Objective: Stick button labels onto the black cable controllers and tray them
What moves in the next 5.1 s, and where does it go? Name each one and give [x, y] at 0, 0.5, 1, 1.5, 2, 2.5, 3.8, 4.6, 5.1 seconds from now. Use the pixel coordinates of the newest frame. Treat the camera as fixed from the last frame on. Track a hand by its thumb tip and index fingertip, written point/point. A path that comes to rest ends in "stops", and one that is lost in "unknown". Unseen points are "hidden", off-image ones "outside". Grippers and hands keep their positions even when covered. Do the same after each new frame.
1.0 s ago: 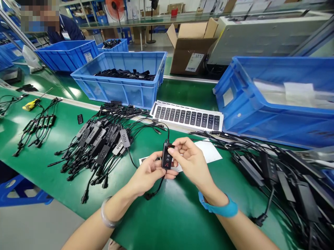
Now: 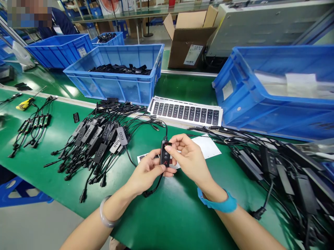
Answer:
black cable controller: [122, 135] [122, 135] [122, 135] [122, 135] [122, 135] [122, 135] [166, 155] stops
left hand: [171, 165]/[170, 153] [173, 166]/[170, 154] [177, 171]/[173, 164] [169, 159]/[169, 166] [173, 183]/[181, 177] [156, 180]/[166, 187] [172, 170]/[170, 152] stops
right hand: [166, 146]/[170, 144] [165, 147]/[170, 144] [158, 157]/[161, 143] [164, 153]/[159, 142] [283, 140]/[292, 131] [165, 156]/[160, 151] [167, 146]/[172, 144] [165, 148]/[169, 146] [165, 147]/[170, 146]

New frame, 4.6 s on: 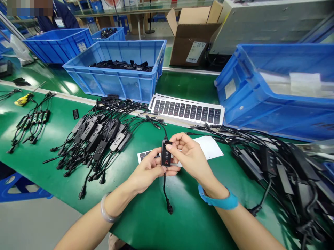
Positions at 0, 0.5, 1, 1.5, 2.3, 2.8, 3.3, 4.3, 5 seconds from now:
black cable controller: [166, 153] [166, 154] [166, 154] [165, 153] [162, 150] [224, 142] [284, 166] stops
black cable controller: [117, 141] [117, 141] [117, 141] [117, 141] [117, 141] [117, 141] [117, 141] [118, 144] [161, 155]
black button label: [167, 153] [166, 154] [166, 154] [165, 153] [163, 150] [213, 157] [284, 166] stops
black button label: [157, 158] [157, 158] [157, 158] [157, 158] [157, 158] [157, 158] [157, 158] [170, 153] [163, 155]
left hand: [173, 168]/[171, 150] [173, 168]/[171, 150] [173, 166]/[171, 151] [173, 165]/[170, 152] [173, 162]/[172, 158] [174, 177]/[181, 168] [140, 164]/[144, 156] [125, 148]/[127, 147] [169, 171]/[167, 147]
right hand: [166, 145]/[170, 144] [166, 145]/[170, 144] [166, 146]/[169, 144] [163, 148]/[172, 134] [166, 145]/[160, 133] [224, 126]/[218, 119] [168, 152]/[163, 147] [178, 146]/[180, 148] [163, 148]/[169, 143]

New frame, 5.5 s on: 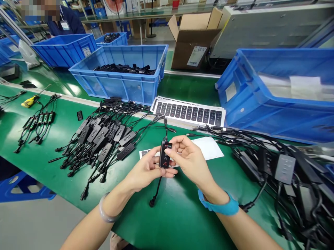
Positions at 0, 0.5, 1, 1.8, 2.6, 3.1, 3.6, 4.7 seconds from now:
black cable controller: [165, 155] [166, 155] [166, 156] [169, 157] [215, 143] hidden hidden hidden
black cable controller: hidden hidden hidden hidden hidden [140, 145] [140, 145] [153, 146]
black button label: [154, 160] [154, 160] [154, 160] [154, 160] [154, 160] [154, 160] [147, 167] [168, 149]
left hand: [171, 170]/[169, 149] [172, 167]/[170, 148] [173, 168]/[170, 148] [177, 165]/[175, 161] unknown
right hand: [165, 149]/[170, 145] [165, 149]/[169, 145] [165, 150]/[170, 145] [172, 140]/[162, 142] [207, 135]/[204, 121] [241, 142]/[233, 136] [153, 157]/[152, 160] [172, 138]/[174, 139]

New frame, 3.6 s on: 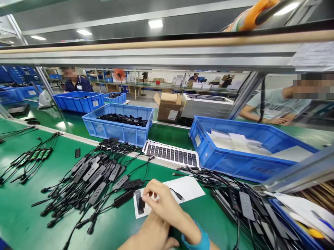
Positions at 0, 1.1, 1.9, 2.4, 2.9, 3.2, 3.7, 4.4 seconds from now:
black cable controller: [133, 184] [147, 183] [156, 191] stops
black button label: [141, 203] [158, 184] [157, 189] stops
left hand: [176, 241]/[175, 210] [154, 191]/[148, 176] [163, 206]/[158, 182] [163, 204]/[158, 181] [162, 204]/[157, 181] [163, 204]/[159, 182] [163, 205]/[161, 184] [159, 191]/[161, 197]
right hand: [146, 194]/[145, 198] [160, 174]/[163, 176] [156, 181]/[159, 181] [155, 181]/[158, 181] [155, 182]/[158, 181] [155, 183]/[157, 181] [154, 186]/[159, 172] [153, 187]/[150, 176]

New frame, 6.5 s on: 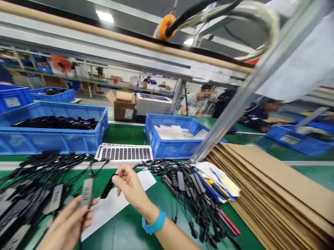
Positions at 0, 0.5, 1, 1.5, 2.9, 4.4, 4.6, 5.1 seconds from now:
black cable controller: [87, 193] [102, 204] [102, 204] [103, 204] [104, 206] [101, 208] [102, 206] [106, 200]
black button label: [108, 187] [103, 203] [103, 203] [104, 204] [104, 206] [101, 208] [102, 206] [106, 200]
left hand: [92, 210]/[89, 198] [109, 218]/[110, 196] [109, 216]/[110, 196] [109, 215]/[110, 196] [112, 213]/[115, 204] [105, 204]/[111, 209] [106, 204]/[112, 206] [102, 228]/[111, 199]
right hand: [112, 178]/[118, 175] [103, 191]/[110, 189] [103, 192]/[109, 190] [103, 193]/[108, 191] [102, 193]/[100, 186] [103, 201]/[98, 187] [103, 198]/[99, 186] [106, 187]/[104, 179]

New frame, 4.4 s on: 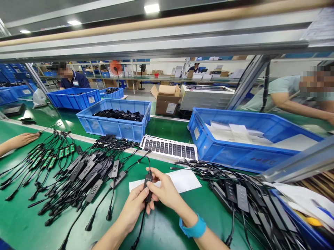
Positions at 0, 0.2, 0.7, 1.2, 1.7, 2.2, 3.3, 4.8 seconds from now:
black cable controller: [148, 187] [148, 186] [153, 182] [160, 188] [167, 193] [198, 191] [196, 193] hidden
white label backing sheet: [167, 184] [167, 184] [167, 184] [167, 184] [167, 184] [167, 184] [158, 191] [189, 121]
black button label: [148, 187] [148, 186] [153, 182] [160, 188] [167, 193] [198, 191] [196, 193] hidden
left hand: [152, 186]/[155, 192] [153, 186]/[156, 190] [151, 204]/[156, 183] [159, 204]/[165, 205] [159, 200]/[160, 202] [125, 184]/[127, 176] [180, 205]/[181, 210] unknown
right hand: [149, 182]/[144, 170] [149, 180]/[145, 169] [152, 171]/[149, 164] [156, 178]/[155, 172] [164, 181]/[164, 182] [191, 181]/[186, 174] [192, 181]/[190, 170] [207, 130]/[200, 127]

